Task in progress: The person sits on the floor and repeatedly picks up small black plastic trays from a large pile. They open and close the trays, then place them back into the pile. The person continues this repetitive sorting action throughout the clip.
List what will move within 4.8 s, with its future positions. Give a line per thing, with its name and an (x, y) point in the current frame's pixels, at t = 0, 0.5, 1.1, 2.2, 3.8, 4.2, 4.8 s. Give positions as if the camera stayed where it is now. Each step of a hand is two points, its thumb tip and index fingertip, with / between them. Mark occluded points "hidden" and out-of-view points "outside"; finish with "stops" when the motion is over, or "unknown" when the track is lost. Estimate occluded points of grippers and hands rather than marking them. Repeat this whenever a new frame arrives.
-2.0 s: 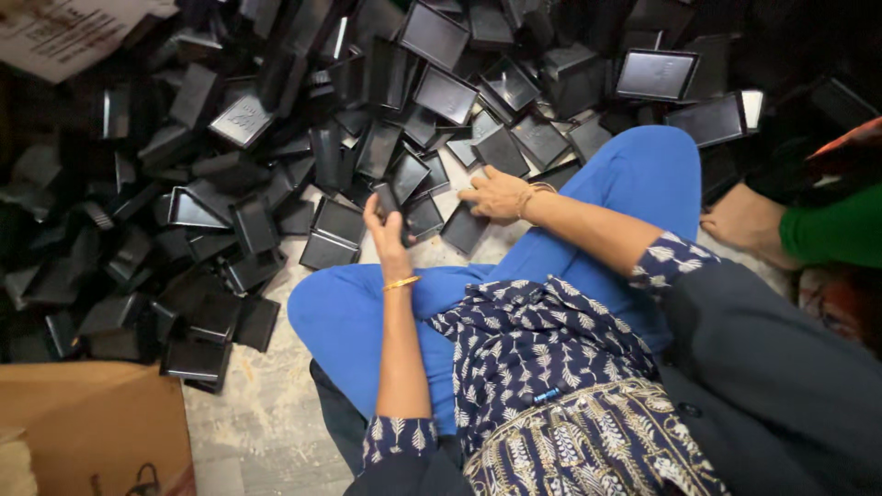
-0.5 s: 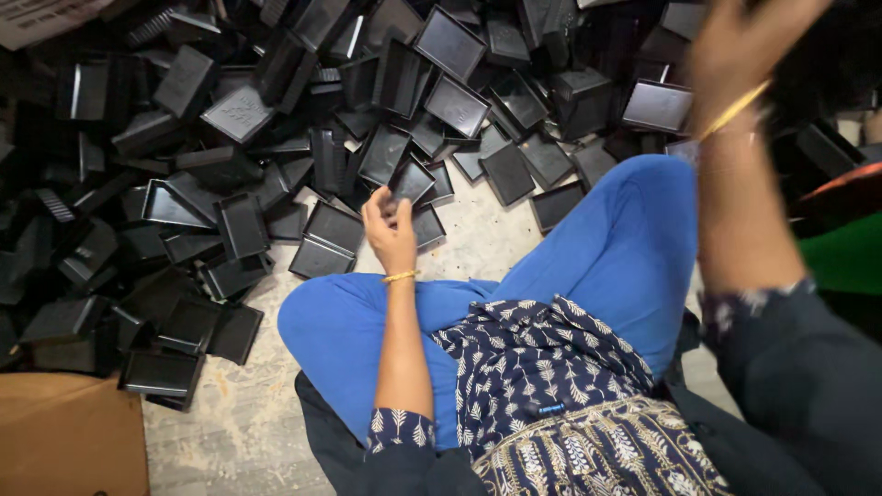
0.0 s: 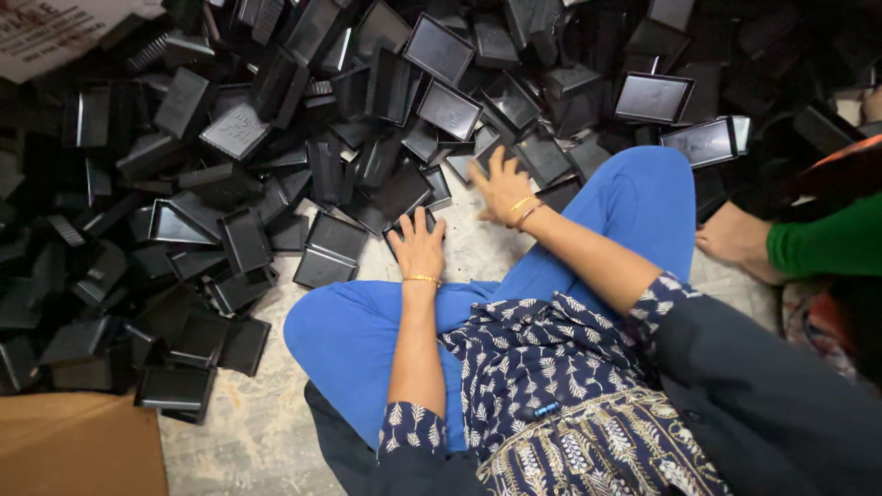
black ribbed plastic tray: (411, 231) (414, 244) (431, 185) (445, 181) hidden hidden hidden
black plastic tray: hidden (552, 50) (455, 206) (455, 186) hidden hidden hidden
black ribbed plastic tray: hidden hidden hidden hidden (442, 207) (444, 210) (398, 183)
left hand: (434, 240)/(439, 219) (441, 237)/(437, 214) (419, 210)/(408, 193) (452, 213)/(434, 189) (459, 225)/(443, 190) (463, 225)/(455, 193) (411, 193)/(392, 179)
right hand: (473, 214)/(469, 166) (528, 66)/(566, 10) (478, 175)/(469, 165) (472, 177)/(464, 151) unknown

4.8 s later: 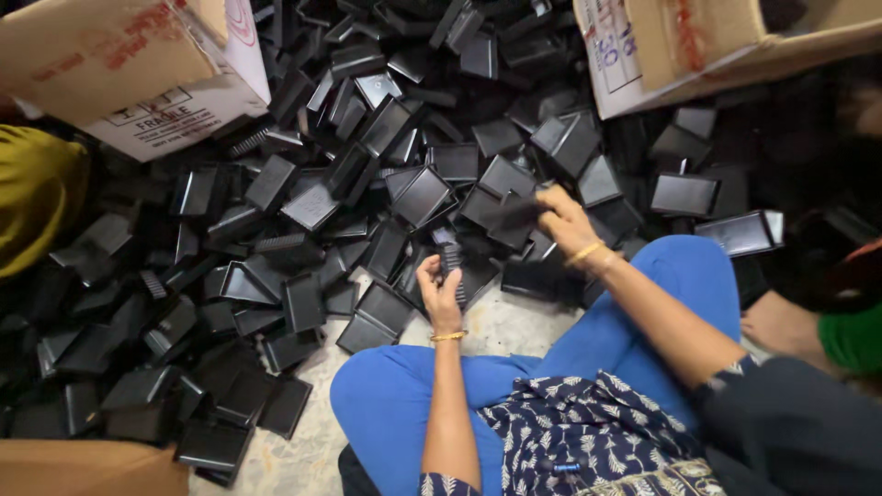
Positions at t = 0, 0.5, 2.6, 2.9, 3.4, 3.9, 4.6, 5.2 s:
black ribbed plastic tray: (449, 262) (503, 282) hidden hidden hidden hidden hidden hidden
black plastic tray: (517, 216) (514, 292) hidden hidden hidden hidden hidden hidden
black plastic tray: hidden hidden hidden hidden hidden (558, 114) (498, 230) (511, 254)
black plastic tray: (212, 444) (212, 444) (212, 444) (213, 444) (301, 246) hidden hidden hidden
left hand: (461, 272)/(443, 258) (504, 282)/(496, 258) (336, 330)/(311, 329) (223, 431)/(222, 447) (328, 247)/(294, 261) (493, 226)/(477, 200) (385, 255)/(351, 240) (405, 261)/(367, 225)
right hand: (542, 224)/(528, 207) (515, 266)/(515, 231) unknown

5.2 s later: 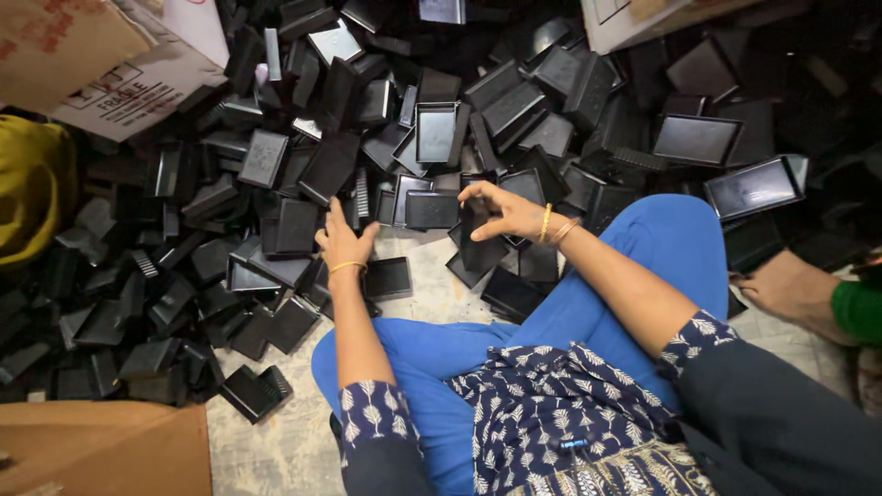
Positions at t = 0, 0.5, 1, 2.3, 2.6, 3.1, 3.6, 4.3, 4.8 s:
black plastic tray: (477, 220) (474, 229) (462, 242) hidden hidden hidden hidden hidden hidden
black plastic tray: hidden (354, 242) (448, 261) hidden hidden hidden hidden hidden hidden
black plastic tray: (431, 209) (431, 209) (431, 209) (431, 209) (418, 205) (458, 225) (471, 234) hidden hidden
black plastic tray: hidden hidden hidden hidden (335, 276) (365, 230) (455, 254) hidden hidden
black plastic tray: hidden hidden hidden (459, 260) (459, 260) (459, 260) (459, 260) (459, 260) (465, 233)
left hand: (378, 229)/(335, 194) (370, 251)/(351, 240) (463, 273)/(444, 242) (324, 264)/(312, 250) (347, 278)/(328, 242) (368, 257)/(347, 246) (476, 283)/(447, 246) (345, 230)/(328, 219) (361, 242)/(341, 247)
right hand: (473, 242)/(458, 203) (472, 250)/(454, 213) (474, 264)/(443, 213) unknown

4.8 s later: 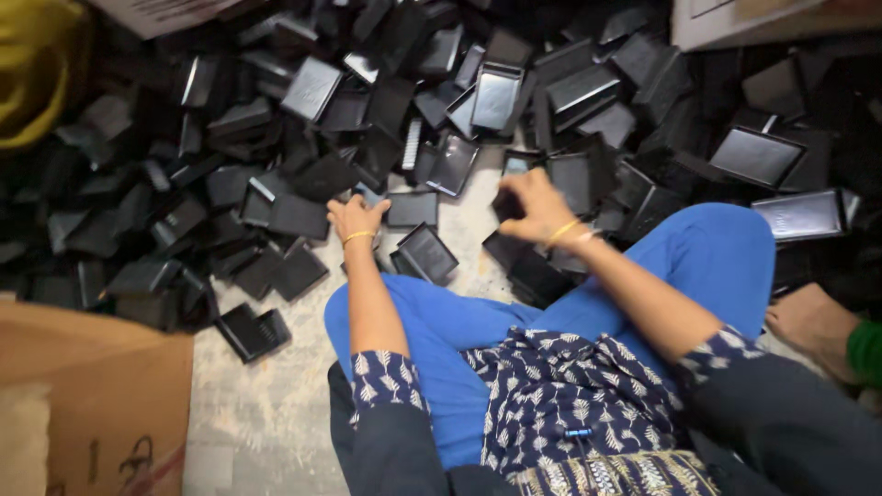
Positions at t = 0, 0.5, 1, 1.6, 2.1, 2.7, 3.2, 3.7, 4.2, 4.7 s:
black plastic tray: (510, 207) (510, 212) (515, 221) (518, 228) (501, 229) hidden hidden hidden hidden hidden
black plastic tray: (362, 201) (484, 209) (498, 221) (500, 236) (484, 232) hidden hidden hidden hidden hidden
black plastic tray: hidden hidden hidden hidden hidden (515, 243) (482, 231) (469, 203) (495, 207) (505, 215)
black plastic tray: hidden hidden hidden hidden hidden hidden (548, 162) (525, 199) (514, 187) (524, 204)
left hand: (388, 200)/(366, 201) (488, 237)/(472, 200) (501, 244)/(493, 210) (509, 264)/(509, 231) (478, 245)/(464, 221) (501, 246)/(493, 216) (488, 226)/(471, 195) (482, 212)/(459, 193) (508, 229)/(496, 198) (516, 238)/(509, 204)
right hand: (505, 230)/(504, 184) (516, 238)/(520, 189) (508, 259)/(504, 176) (509, 274)/(507, 184) (509, 240)/(506, 198) (608, 130)/(641, 92) (542, 176)/(562, 162) (523, 203)/(524, 177) (541, 199)/(520, 166) (537, 220)/(525, 167)

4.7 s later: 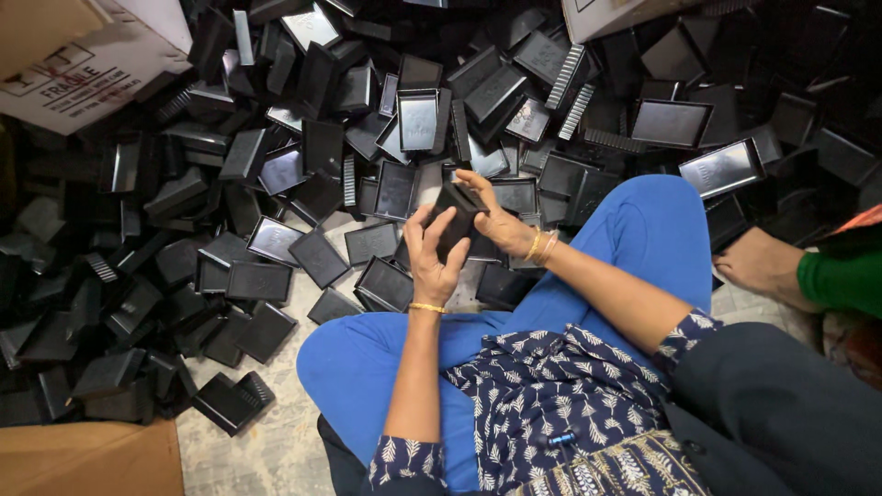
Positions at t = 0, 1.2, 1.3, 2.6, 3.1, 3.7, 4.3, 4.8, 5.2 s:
black plastic tray: hidden (424, 245) (424, 240) (442, 229) (466, 228) (573, 36) hidden hidden hidden
black plastic tray: hidden hidden hidden (469, 239) (474, 222) (578, 33) hidden hidden hidden
black plastic tray: hidden hidden hidden hidden hidden (523, 248) (496, 252) (459, 208) (500, 191)
left hand: (466, 243)/(450, 212) (427, 254)/(421, 239) (442, 253)/(437, 232) (449, 246)/(417, 225) (488, 272)/(454, 221) (392, 232)/(379, 219) (358, 238)/(352, 234) (281, 273)/(274, 272) (354, 294)/(317, 292)
right hand: (480, 221)/(462, 172) outside (545, 133)/(540, 112) (483, 248)/(476, 170) (488, 206)/(485, 165) outside/(603, 3) (502, 252)/(489, 226) (484, 193)/(488, 184) (514, 157)/(498, 156)

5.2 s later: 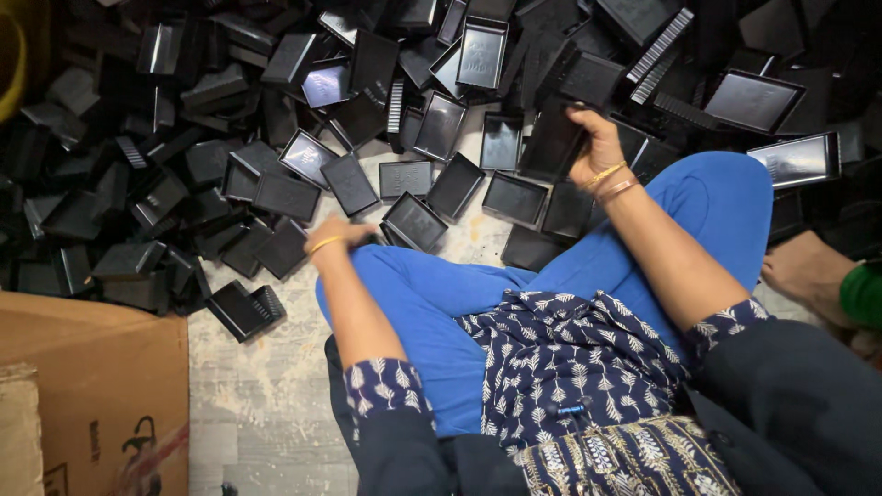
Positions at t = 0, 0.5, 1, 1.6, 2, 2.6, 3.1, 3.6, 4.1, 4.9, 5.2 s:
black plastic tray: (551, 141) (574, 124) (595, 119) (607, 116) (522, 170) (521, 149) (508, 153) hidden hidden hidden hidden
black ribbed plastic tray: (455, 186) (464, 187) (472, 187) (453, 135) (465, 149) (501, 157) (500, 157) hidden hidden hidden hidden
black plastic tray: hidden hidden hidden (535, 143) (535, 143) (535, 143) (535, 143) (535, 143) (531, 145) (510, 192) (504, 186)
black plastic tray: hidden hidden hidden (252, 247) (252, 247) (252, 247) (252, 247) (252, 247) (247, 249) (487, 206) (479, 200)
left hand: (376, 228)/(338, 220) (503, 181)/(490, 139) (519, 231)/(525, 212) (477, 174)/(432, 133) (464, 169)/(432, 145) (503, 193)/(478, 162) (490, 179)/(477, 151) (284, 207)/(273, 204) (270, 257)/(233, 239) (490, 234)/(487, 190) (487, 230)/(482, 187)
right hand: (572, 107)/(554, 104) (639, 78)/(586, 71) (665, 73)/(599, 67) (685, 71)/(618, 73) (552, 127)/(512, 121) (567, 141)/(533, 96) (539, 157)/(522, 121) unknown

